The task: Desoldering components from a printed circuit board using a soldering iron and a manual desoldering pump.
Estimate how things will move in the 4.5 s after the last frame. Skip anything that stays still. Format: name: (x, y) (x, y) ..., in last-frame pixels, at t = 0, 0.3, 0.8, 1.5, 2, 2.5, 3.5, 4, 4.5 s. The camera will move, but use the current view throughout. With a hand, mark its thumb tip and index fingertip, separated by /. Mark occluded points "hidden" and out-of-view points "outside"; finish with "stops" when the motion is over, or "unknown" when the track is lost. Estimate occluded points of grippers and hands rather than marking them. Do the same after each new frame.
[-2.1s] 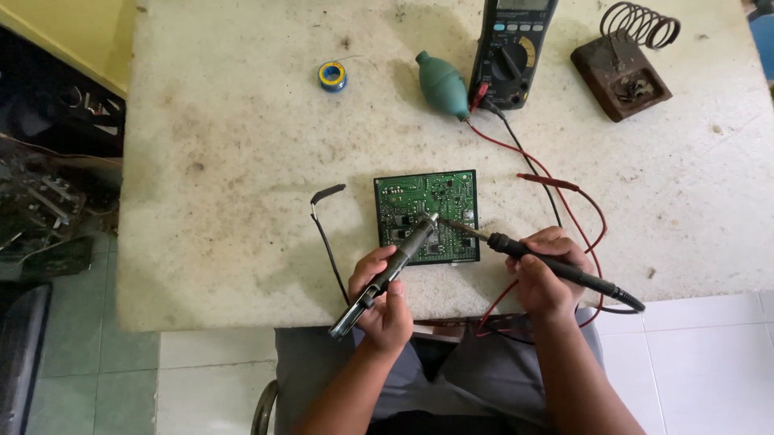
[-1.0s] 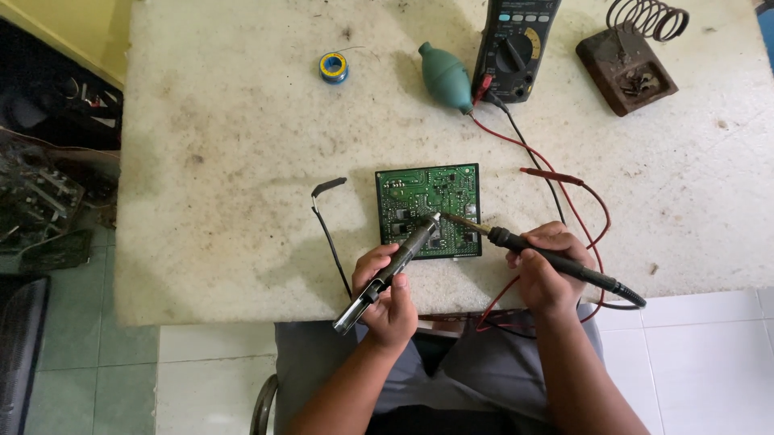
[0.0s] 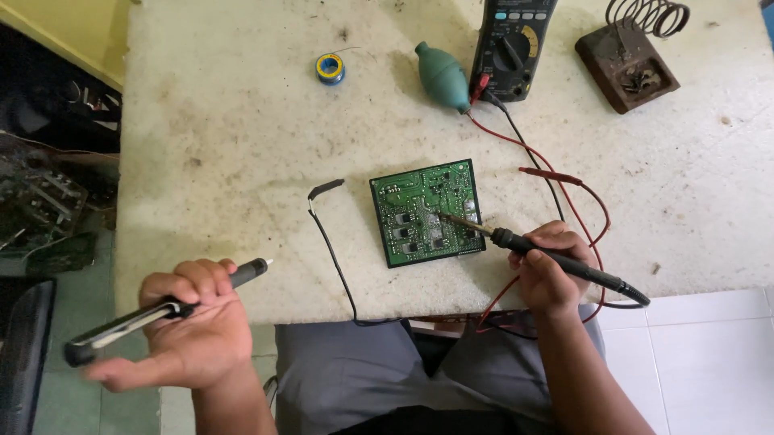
black and silver desoldering pump: (172, 308) (205, 308) (242, 287) (220, 289) (218, 299) (237, 318) (336, 305) stops
black soldering iron: (548, 257) (548, 256) (545, 255) (548, 255) (549, 257) (547, 256) (529, 273) stops
left hand: (99, 385)/(194, 303) (135, 381)/(233, 305) (206, 307)/(272, 286) (197, 296)/(214, 276) (235, 286)/(236, 282) (230, 319)/(235, 304) (336, 309)/(335, 294) (341, 309)/(337, 293) (343, 306)/(340, 292)
right hand: (531, 254)/(538, 246) (533, 254)/(539, 246) (535, 254)/(539, 246) (534, 257)/(542, 247) (537, 255)/(540, 247) (540, 255)/(537, 247) (501, 273)/(507, 270) (487, 279)/(497, 270) (485, 279)/(495, 270)

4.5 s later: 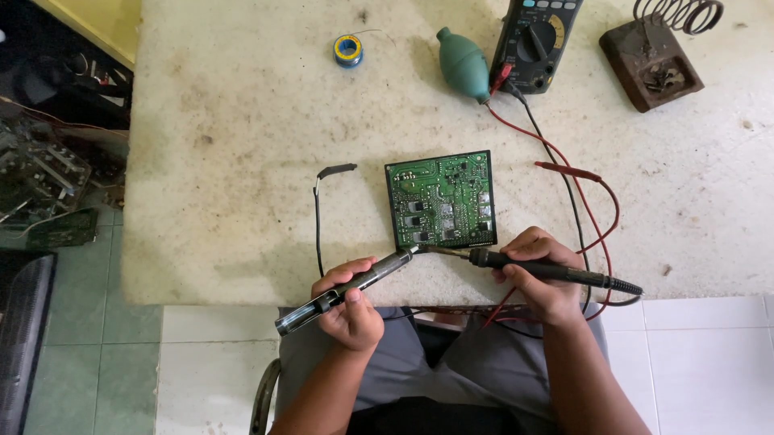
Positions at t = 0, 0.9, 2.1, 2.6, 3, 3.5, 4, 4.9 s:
black and silver desoldering pump: (346, 289) (253, 344) (275, 268) (249, 273) (212, 304) (215, 314) (392, 281) (386, 264)
black soldering iron: (536, 267) (542, 264) (544, 264) (545, 263) (562, 253) (574, 256) (575, 265) (573, 268)
left hand: (352, 291)/(349, 277) (268, 345)/(265, 329) (276, 275)/(281, 246) (250, 277)/(249, 254) (215, 292)/(222, 283) (186, 324)/(211, 300) (410, 289)/(403, 268) (395, 268)/(394, 254)
right hand: (496, 272)/(506, 262) (517, 265)/(521, 257) (514, 265)/(520, 256) (520, 265)/(524, 255) (550, 253)/(554, 235) (559, 260)/(567, 244) (545, 266)/(561, 259) (538, 266)/(553, 257)

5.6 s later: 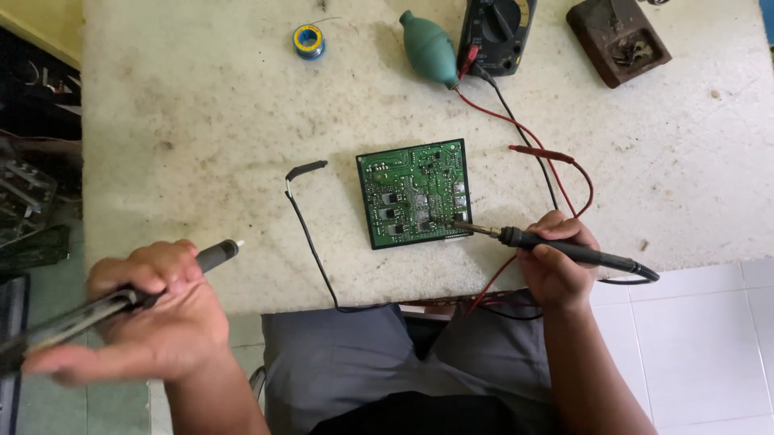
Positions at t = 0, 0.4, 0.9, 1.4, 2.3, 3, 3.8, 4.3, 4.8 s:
black and silver desoldering pump: (127, 298) (187, 252) (192, 246) (185, 233) (146, 281) (349, 291) (366, 264) (142, 346) (216, 290)
black soldering iron: (558, 248) (558, 248) (557, 247) (557, 248) (545, 254) (543, 256) (544, 259) (550, 255) (548, 251)
left hand: (51, 385)/(156, 291) (131, 267)/(211, 250) (125, 261)/(223, 245) (167, 231)/(188, 223) (158, 263)/(160, 264) (376, 288)/(377, 275) (391, 259)/(388, 254) (186, 318)/(169, 319) (145, 343)/(240, 295)
right hand: (537, 248)/(544, 239) (537, 248)/(543, 238) (538, 247)/(544, 238) (535, 250)/(544, 239) (517, 256)/(523, 247) (514, 257)/(522, 248) (508, 259)/(520, 249) (527, 257)/(533, 245) (527, 255)/(532, 245)

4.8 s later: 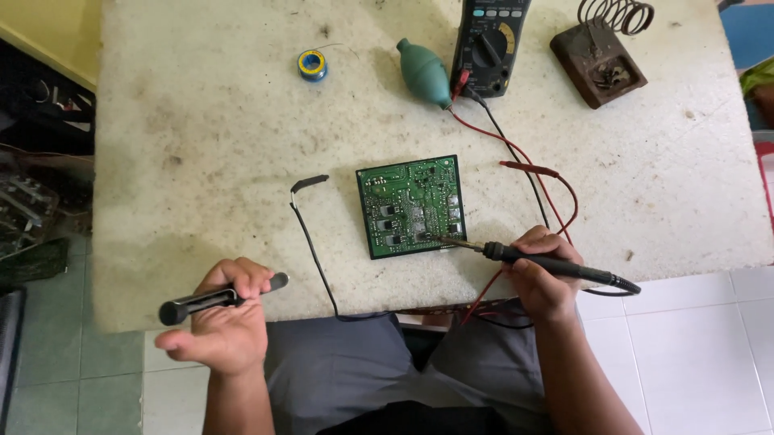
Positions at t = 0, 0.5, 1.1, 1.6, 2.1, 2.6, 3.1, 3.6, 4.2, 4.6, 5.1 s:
black and silver desoldering pump: (225, 297) (243, 285) (250, 282) (235, 290) (170, 293) (388, 275) (371, 248) (368, 243) (370, 242) (286, 319) (201, 290)
black soldering iron: (539, 262) (543, 261) (542, 266) (544, 265) (542, 263) (548, 248) stops
left hand: (159, 345)/(247, 303) (212, 299)/(272, 287) (253, 280)/(254, 273) (261, 281)/(262, 274) (194, 293)/(188, 277) (400, 285)/(393, 264) (375, 254)/(365, 240) (374, 247)/(364, 235) (379, 246)/(369, 235) (296, 331)/(279, 312) (137, 353)/(227, 290)
right hand: (519, 267)/(524, 257) (519, 263)/(523, 253) (519, 269)/(520, 258) (524, 268)/(525, 257) (526, 268)/(524, 250) (528, 250)/(532, 237) (521, 252)/(530, 244) (515, 251)/(525, 240) (514, 251)/(525, 239) (523, 249)/(530, 239) (524, 249)/(529, 237)

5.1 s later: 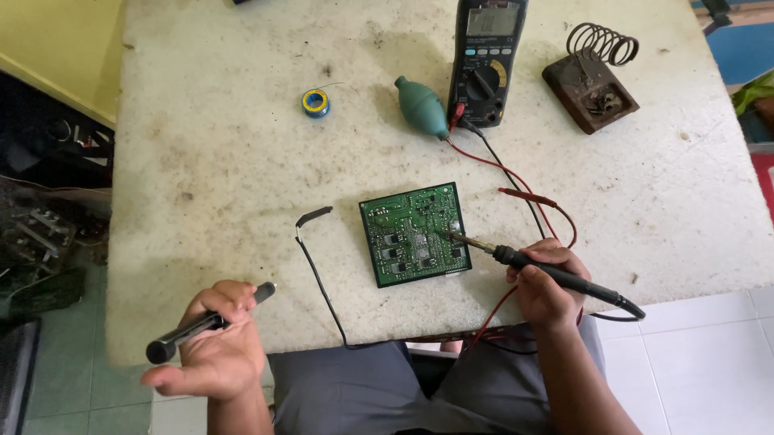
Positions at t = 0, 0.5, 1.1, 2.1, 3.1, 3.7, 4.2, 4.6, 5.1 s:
black and silver desoldering pump: (212, 320) (228, 301) (239, 309) (168, 344) (179, 362) (258, 384) (228, 335) (238, 324) (232, 320)
left hand: (151, 384)/(237, 319) (195, 319)/(259, 292) (243, 310)/(243, 292) (195, 317)/(197, 324) (174, 422)/(202, 364) (290, 362)/(291, 390) (157, 381)/(247, 355) (203, 337)/(263, 328) (224, 319)/(230, 312)

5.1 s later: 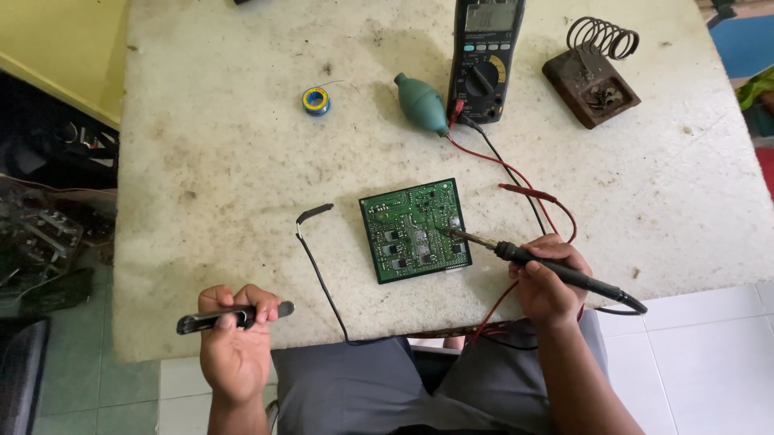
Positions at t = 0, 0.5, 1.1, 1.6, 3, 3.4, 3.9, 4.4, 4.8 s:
black and silver desoldering pump: (236, 318) (226, 314) (210, 323) (345, 248) (195, 325) (208, 316) (205, 308) (215, 303) (212, 306)
black soldering iron: (549, 268) (545, 268) (530, 268) (528, 269) (532, 270) stops
left hand: (228, 317)/(234, 309) (252, 311)/(249, 297) (232, 333)/(220, 303) (359, 251)/(353, 239) (223, 317)/(206, 308) (203, 316)/(208, 309) (214, 296)/(132, 325) (216, 295)/(162, 298) (197, 292)/(187, 310)
right hand: (531, 268)/(534, 256) (525, 267)/(527, 254) (507, 265)/(512, 256) (503, 266)/(509, 255) (512, 268)/(515, 256) stops

